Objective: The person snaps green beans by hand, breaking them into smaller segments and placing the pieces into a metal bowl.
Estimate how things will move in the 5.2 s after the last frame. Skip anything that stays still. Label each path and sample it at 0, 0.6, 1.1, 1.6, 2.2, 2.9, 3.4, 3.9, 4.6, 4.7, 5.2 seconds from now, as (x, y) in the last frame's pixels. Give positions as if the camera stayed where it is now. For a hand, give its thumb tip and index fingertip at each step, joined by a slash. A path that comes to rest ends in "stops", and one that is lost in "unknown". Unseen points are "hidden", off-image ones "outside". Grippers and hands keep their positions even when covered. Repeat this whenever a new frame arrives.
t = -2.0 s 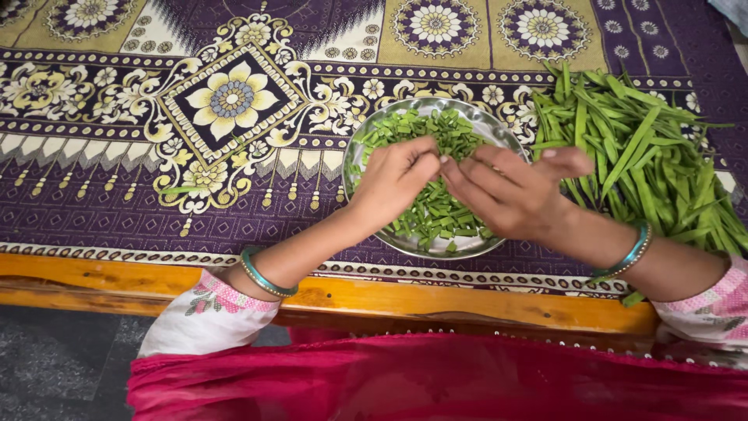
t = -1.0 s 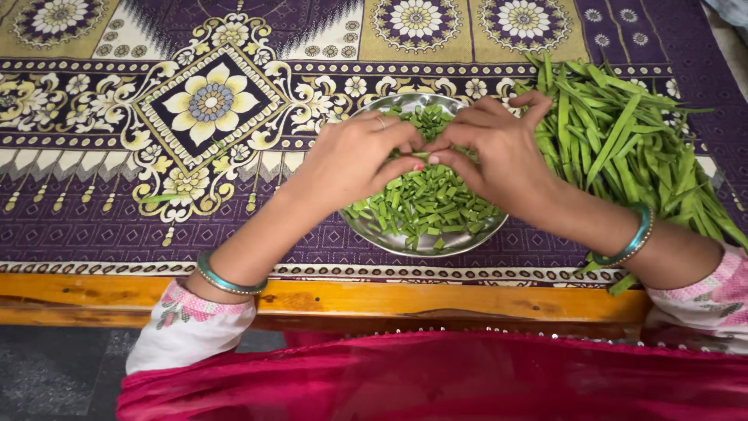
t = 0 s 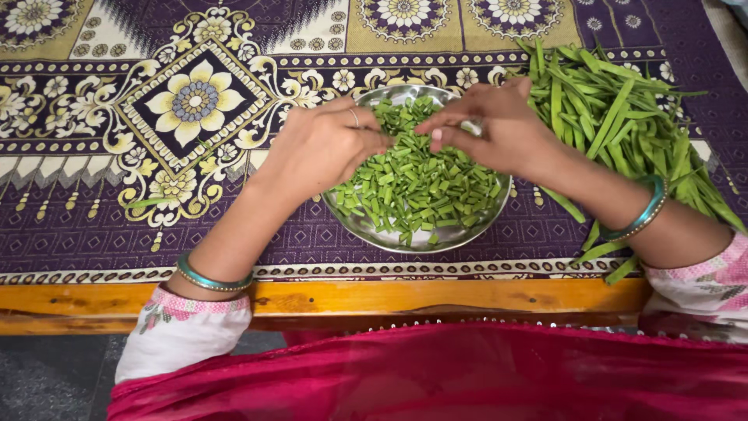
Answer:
green bean: hidden hidden hidden hidden (415, 157) hidden hidden (417, 156) (406, 143) (412, 133) (423, 159)
left hand: (381, 147)/(386, 143) (402, 175)/(407, 171) (407, 185)/(416, 181) (436, 183)/(444, 162) (412, 174)/(397, 163) (414, 152)/(411, 144) (393, 162)/(402, 145) (409, 161)/(409, 151) (409, 144)/(409, 135) (404, 143)/(410, 128) (402, 164)/(415, 145)
right hand: (432, 138)/(423, 132) (558, 195)/(559, 178) (576, 184)/(590, 180) (447, 177)/(444, 154) (424, 170)/(426, 158) (331, 71)/(327, 58) (370, 127)/(375, 114) (430, 166)/(429, 153) (451, 151)/(435, 144) (452, 154)/(434, 137) (430, 170)/(437, 159)

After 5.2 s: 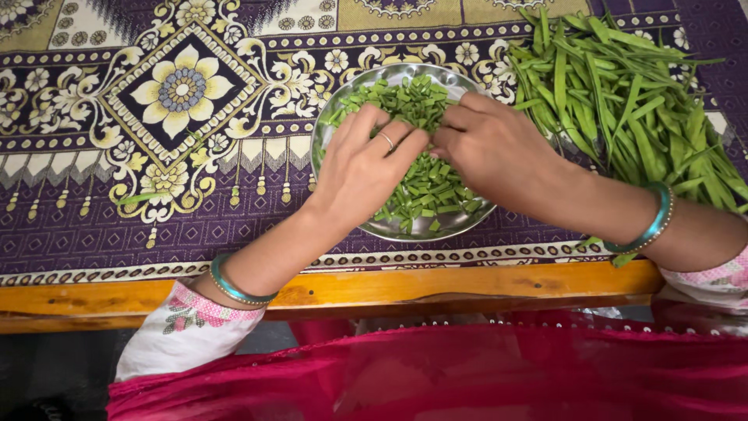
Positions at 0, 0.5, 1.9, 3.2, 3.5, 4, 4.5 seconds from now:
green bean: (429, 145) (413, 127) (390, 125) (428, 134) (424, 131) stops
left hand: (407, 151)/(420, 130) (424, 135)/(416, 131) (409, 128)/(414, 115) (416, 142)/(414, 140) (415, 134)/(418, 125) (408, 128)/(407, 100) (408, 130)/(411, 126)
right hand: (437, 156)/(443, 144) (440, 127)/(429, 116) (459, 98)/(450, 92) (435, 147)/(431, 141) (457, 114)/(451, 107) (438, 144)/(431, 112) (442, 130)/(438, 125)

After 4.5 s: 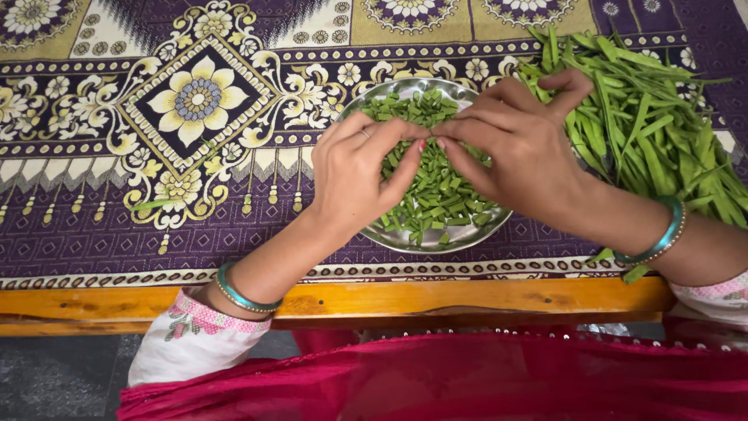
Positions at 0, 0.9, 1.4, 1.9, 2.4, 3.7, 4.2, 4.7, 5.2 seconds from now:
green bean: hidden hidden hidden hidden hidden hidden (422, 133) (403, 129) (313, 123)
left hand: (416, 141)/(419, 137) (419, 157)/(426, 150) (412, 144)/(418, 139) (435, 173)/(429, 174) (434, 174)/(427, 176) (431, 167)/(423, 169) (414, 149)/(415, 126) (398, 142)/(393, 132) (294, 79)/(279, 61)
right hand: (449, 142)/(445, 137) (451, 141)/(440, 142) (447, 139)/(439, 119) (595, 190)/(586, 140) (632, 136)/(642, 110) (657, 51)/(644, 56) (429, 153)/(423, 145) (411, 130)/(417, 132) (297, 68)/(304, 94)

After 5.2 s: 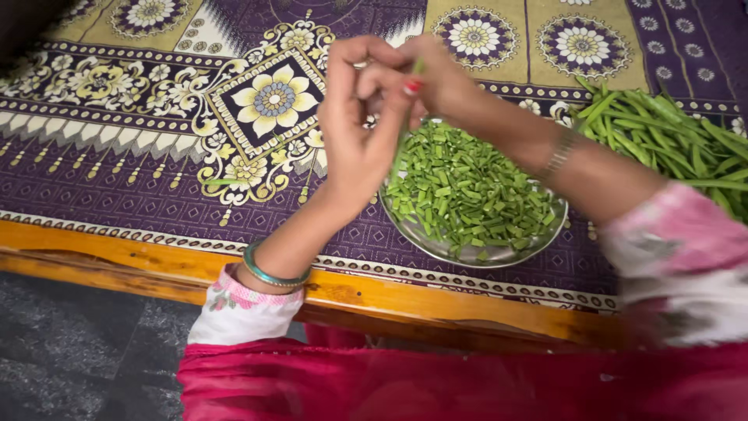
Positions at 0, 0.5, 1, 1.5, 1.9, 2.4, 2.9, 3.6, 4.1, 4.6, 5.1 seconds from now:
green bean: (406, 117) (462, 139) (487, 151) (487, 152) (482, 153) (482, 155) (483, 153) (485, 151) (476, 159) (486, 163) (484, 162)
left hand: (400, 77)/(390, 61) (457, 140)/(458, 121) (481, 169)/(470, 159) (476, 160)/(486, 146) (478, 160)/(488, 135) (479, 166)/(471, 159) (461, 152)/(483, 130) (476, 158)/(467, 158) (479, 163)/(473, 143) (478, 168)/(479, 154) (484, 176)/(454, 176)
right hand: (389, 73)/(387, 97) (480, 126)/(477, 130) (507, 161)/(499, 154) (512, 166)/(514, 161) (493, 172)/(495, 158) (495, 158)/(495, 151) (506, 159)/(490, 140) (496, 155)/(490, 146) (503, 158)/(491, 148) (488, 170)/(491, 163) (505, 147)/(499, 139)

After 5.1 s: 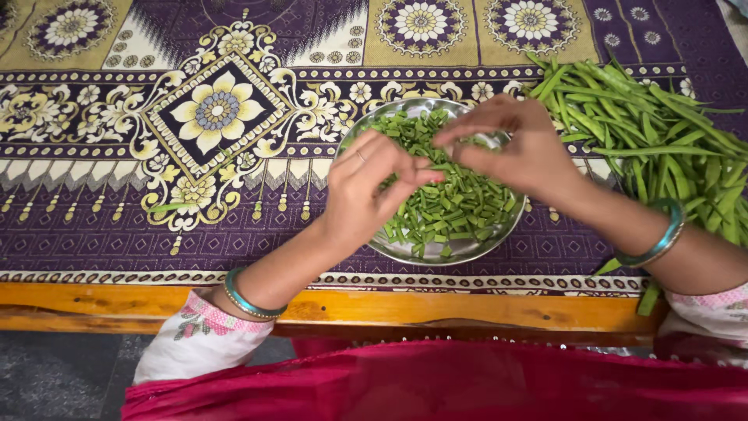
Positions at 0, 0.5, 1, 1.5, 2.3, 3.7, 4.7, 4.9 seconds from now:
left hand: (439, 179)/(407, 184) (424, 172)/(422, 166) (434, 159)/(403, 173) (423, 156)/(427, 138) (423, 167)/(406, 162) (328, 162)/(326, 149) (440, 139)/(434, 127) (439, 143)/(435, 130)
right hand: (458, 144)/(450, 137) (441, 173)/(445, 159) (455, 148)/(445, 139) (435, 168)/(441, 149) (438, 166)/(445, 155) (582, 147)/(578, 135) (470, 127)/(459, 126) (459, 134)/(450, 136)

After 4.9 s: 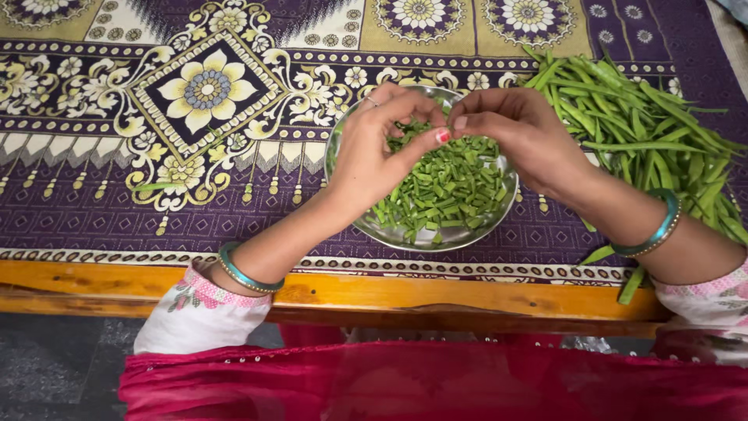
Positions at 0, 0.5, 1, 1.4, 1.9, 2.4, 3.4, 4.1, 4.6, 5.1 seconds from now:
green bean: (448, 120) (449, 115) (430, 147) (411, 143) (442, 129) (453, 149) (446, 142) (459, 147) (462, 140) hidden
left hand: (442, 132)/(438, 119) (440, 131)/(437, 111) (429, 118)/(435, 108) (428, 110)/(425, 106) (444, 141)/(434, 104) (444, 154)/(453, 123) (444, 149)/(433, 128) (449, 147)/(421, 157) (452, 140)/(425, 155) (435, 146)/(446, 129)
right hand: (462, 123)/(453, 126) (458, 127)/(449, 133) (445, 149)/(429, 154) (418, 23)/(410, 16) (383, 79)/(378, 56) (469, 155)/(467, 141) (470, 139)/(467, 127) (464, 161)/(459, 147) (472, 150)/(465, 144) (460, 154)/(465, 147)

